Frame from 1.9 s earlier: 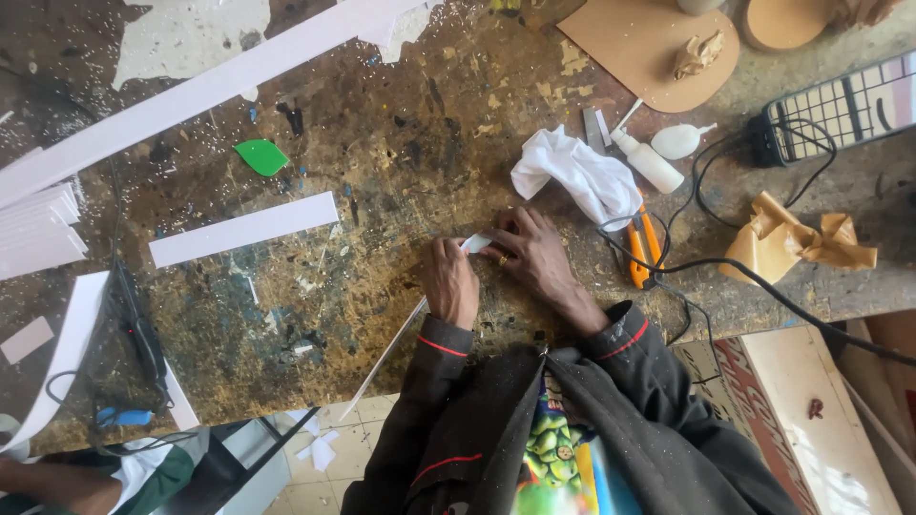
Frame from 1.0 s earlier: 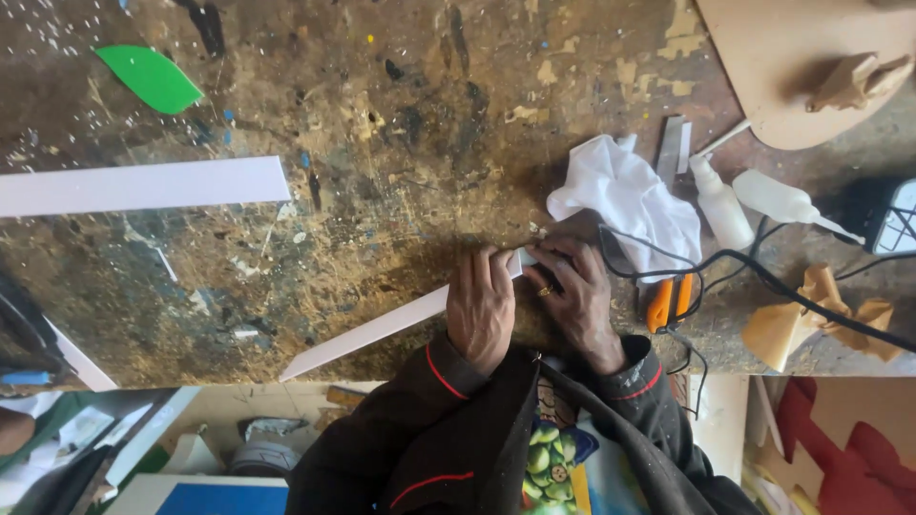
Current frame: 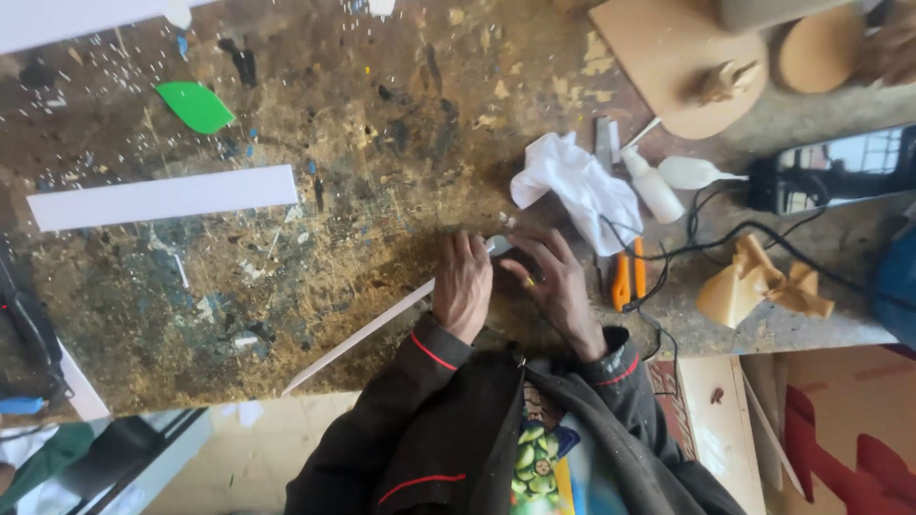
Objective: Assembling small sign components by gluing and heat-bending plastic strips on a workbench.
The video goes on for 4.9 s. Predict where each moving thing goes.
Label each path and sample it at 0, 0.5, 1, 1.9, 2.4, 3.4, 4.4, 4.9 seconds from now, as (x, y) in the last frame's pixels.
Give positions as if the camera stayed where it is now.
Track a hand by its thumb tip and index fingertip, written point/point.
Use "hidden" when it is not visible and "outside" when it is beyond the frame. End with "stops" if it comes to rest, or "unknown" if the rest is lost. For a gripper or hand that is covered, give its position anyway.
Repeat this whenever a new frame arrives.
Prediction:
rounded translucent glue squeeze bottle: (688, 173) (688, 173) (703, 199) (556, 312) (538, 294) (534, 294) (533, 294) (574, 255)
left hand: (482, 243)/(471, 247) (482, 271)/(478, 244) (476, 267)/(475, 240) (479, 258)/(477, 242) (483, 258)/(479, 240) (481, 258)/(478, 241) (482, 260)/(478, 244) (477, 251)/(473, 232)
right hand: (497, 261)/(508, 237) (687, 224)/(765, 205) (681, 202)/(709, 183) (544, 327)/(568, 299) (523, 309)/(547, 291) (521, 308)/(544, 292) (518, 311)/(540, 291) (565, 288)/(591, 259)

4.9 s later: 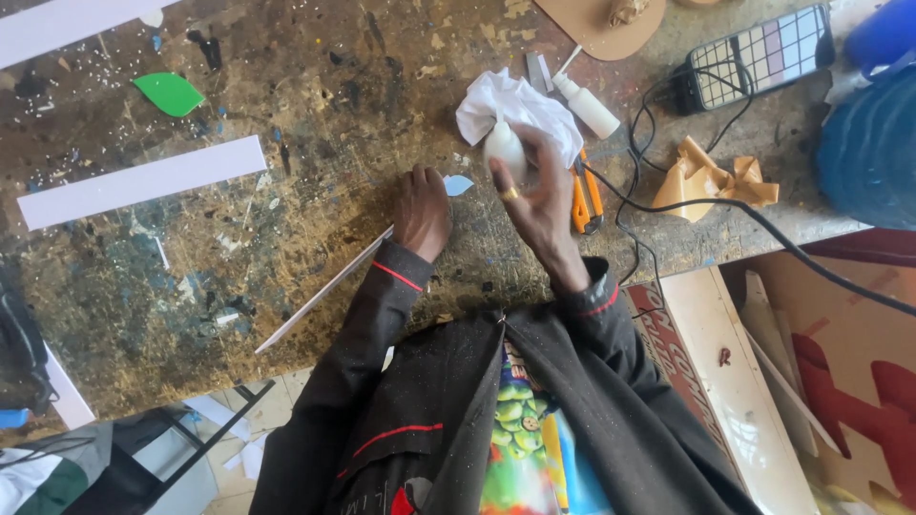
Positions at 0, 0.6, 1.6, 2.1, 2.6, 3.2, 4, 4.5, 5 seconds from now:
long white plastic strip with slanted end: (351, 266) (345, 247) (339, 224) (337, 221) (334, 223) (339, 238) (339, 258) (341, 265) (346, 262)
small pale blue leaf-shaped piece: (458, 185) (458, 185) (455, 184) (456, 181) (453, 175) (451, 176) (437, 188) (440, 190) (453, 185)
rounded translucent glue squeeze bottle: (504, 149) (459, 43) stops
left hand: (434, 198)/(427, 178) (431, 174)/(423, 179) (424, 171)/(423, 178) (430, 160)/(420, 169) (406, 172)/(404, 175) (425, 193)/(419, 187) (425, 202)/(424, 194) stops
right hand: (490, 161)/(510, 133) (455, 59)/(466, 9) (445, 158)/(457, 205) (434, 161)/(446, 207) (434, 158)/(442, 205) (433, 159)/(442, 208) (432, 166)/(447, 208) (432, 175)/(453, 210) (482, 191)/(498, 198)

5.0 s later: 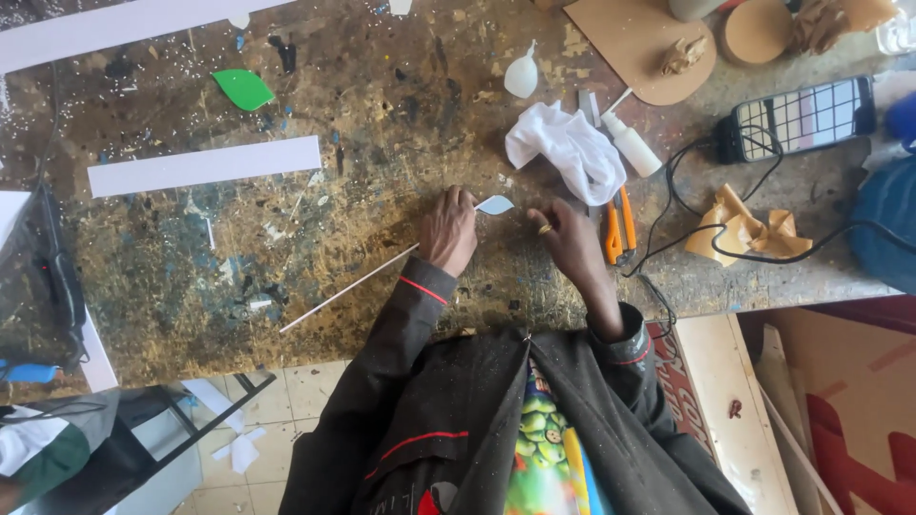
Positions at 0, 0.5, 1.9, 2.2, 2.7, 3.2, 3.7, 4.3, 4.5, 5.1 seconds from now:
white spray bottle with long nozzle: (634, 147) (622, 138) (530, 211) (535, 218) (536, 219) (535, 221) (536, 220) (535, 225) (531, 225) (526, 225)
right hand: (526, 215)/(538, 223) (613, 151)/(632, 132) (520, 201)/(536, 204) (524, 204)/(536, 208) (527, 202)/(540, 208) (530, 207)/(536, 217) (530, 206)/(534, 211) (530, 210)/(535, 215) (527, 212)/(534, 216) (520, 209)/(528, 218)

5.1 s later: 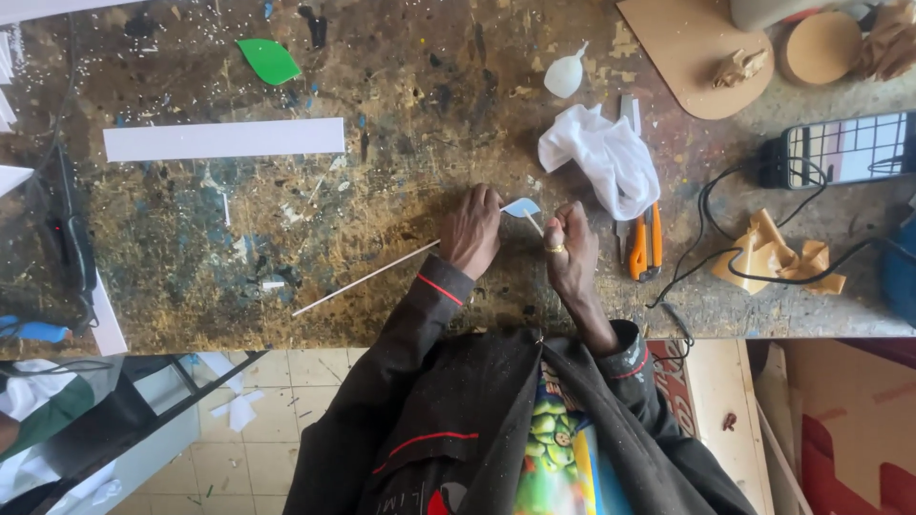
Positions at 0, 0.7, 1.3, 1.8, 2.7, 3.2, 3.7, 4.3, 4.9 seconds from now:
long white plastic strip with slanted end: (404, 257) (405, 257) (410, 242) (408, 240) (401, 246) (400, 239) stops
white spray bottle with long nozzle: (554, 233) (661, 97) (605, 117) stops
white cloth rag: (604, 157) (664, 62) (654, 112) stops
right hand: (551, 217)/(556, 226) (637, 87)/(683, 65) (570, 113)/(604, 94) (557, 183)/(564, 184) (549, 207)/(550, 196) (557, 216)/(556, 206) (557, 216)/(555, 209) (573, 216)/(560, 215) unknown

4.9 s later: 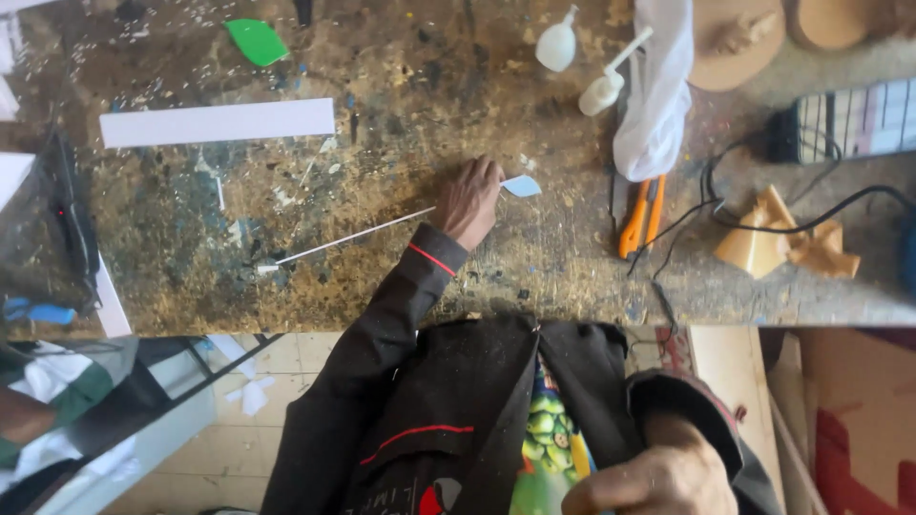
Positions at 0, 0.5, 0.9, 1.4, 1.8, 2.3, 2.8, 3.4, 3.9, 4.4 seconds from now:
small pale blue leaf-shaped piece: (522, 186) (519, 190) (521, 188) (518, 188) (520, 188) (520, 188) (520, 193) (516, 189) (517, 188) (501, 195)
left hand: (487, 191)/(494, 185) (486, 194)/(495, 188) (484, 194)/(493, 187) (484, 195)/(493, 188) (485, 193)/(495, 186) (486, 192)/(494, 187) (487, 199)/(496, 185) (490, 198)/(492, 187) (492, 192)/(490, 185) (482, 203)/(468, 185)

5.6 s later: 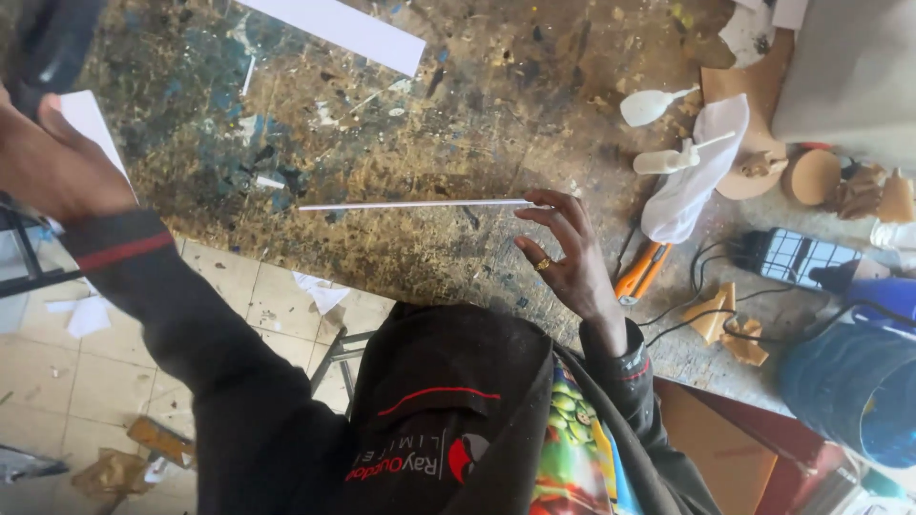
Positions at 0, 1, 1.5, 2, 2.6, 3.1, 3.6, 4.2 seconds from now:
long white plastic strip with slanted end: (419, 205) (502, 214) (502, 214) (502, 214) (464, 209) (458, 217) stops
small pale blue leaf-shaped piece: hidden (616, 212) (616, 212) (616, 212) (591, 215) (584, 222) (584, 216) hidden
black corded hair straightener: hidden (684, 293) (609, 322) (624, 264) (693, 287) (674, 267) (652, 245) (647, 233)
right hand: (515, 241)/(518, 214) (635, 281)/(701, 268) (573, 345)/(591, 303) (583, 279)/(621, 251) (661, 263)/(678, 258) (681, 271)/(669, 234) (658, 254)/(648, 218) (651, 237)/(641, 204)

